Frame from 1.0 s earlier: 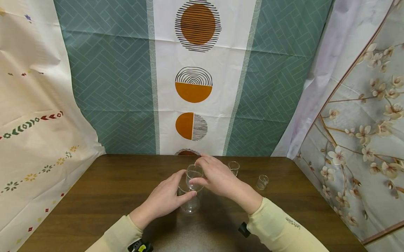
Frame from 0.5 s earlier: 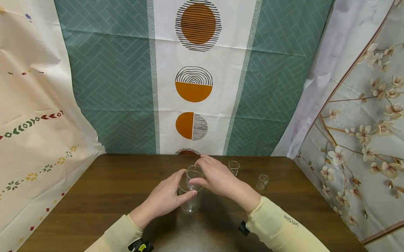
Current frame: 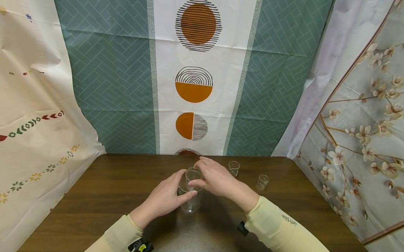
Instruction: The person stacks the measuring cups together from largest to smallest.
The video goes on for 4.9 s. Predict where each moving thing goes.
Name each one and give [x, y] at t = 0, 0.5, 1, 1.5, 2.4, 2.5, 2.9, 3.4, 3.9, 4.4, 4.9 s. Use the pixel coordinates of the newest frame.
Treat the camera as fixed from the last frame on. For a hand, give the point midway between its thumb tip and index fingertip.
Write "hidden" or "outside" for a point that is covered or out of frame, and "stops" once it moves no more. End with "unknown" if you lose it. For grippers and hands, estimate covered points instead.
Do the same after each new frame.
medium clear glass beaker: [193, 181] [193, 182] [193, 183] [192, 184] [191, 187] [191, 188] [191, 190] [192, 192] [191, 193] stops
right hand: [191, 177] [190, 178] [189, 179] [188, 180] [187, 184] [186, 184] [187, 186] [187, 187] stops

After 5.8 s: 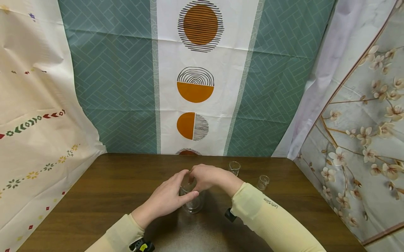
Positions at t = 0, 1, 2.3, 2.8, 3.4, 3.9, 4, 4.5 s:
right hand: [189, 190] [189, 191] [189, 190] [189, 187] [189, 185] [190, 183] [191, 183] [193, 179]

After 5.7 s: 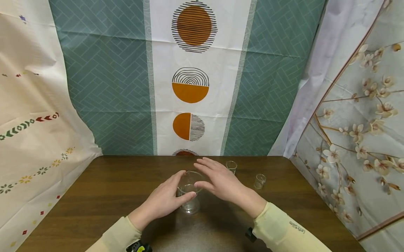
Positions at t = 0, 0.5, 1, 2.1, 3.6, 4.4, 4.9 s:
right hand: [193, 175] [198, 174] [202, 173] [210, 170] [217, 168] stops

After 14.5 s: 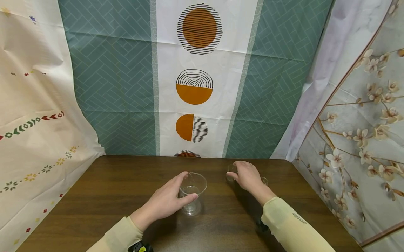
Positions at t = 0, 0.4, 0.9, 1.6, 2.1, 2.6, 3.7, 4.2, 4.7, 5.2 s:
right hand: [230, 170] [230, 171] [230, 171] [229, 173] [228, 174] [227, 174] [225, 175] stops

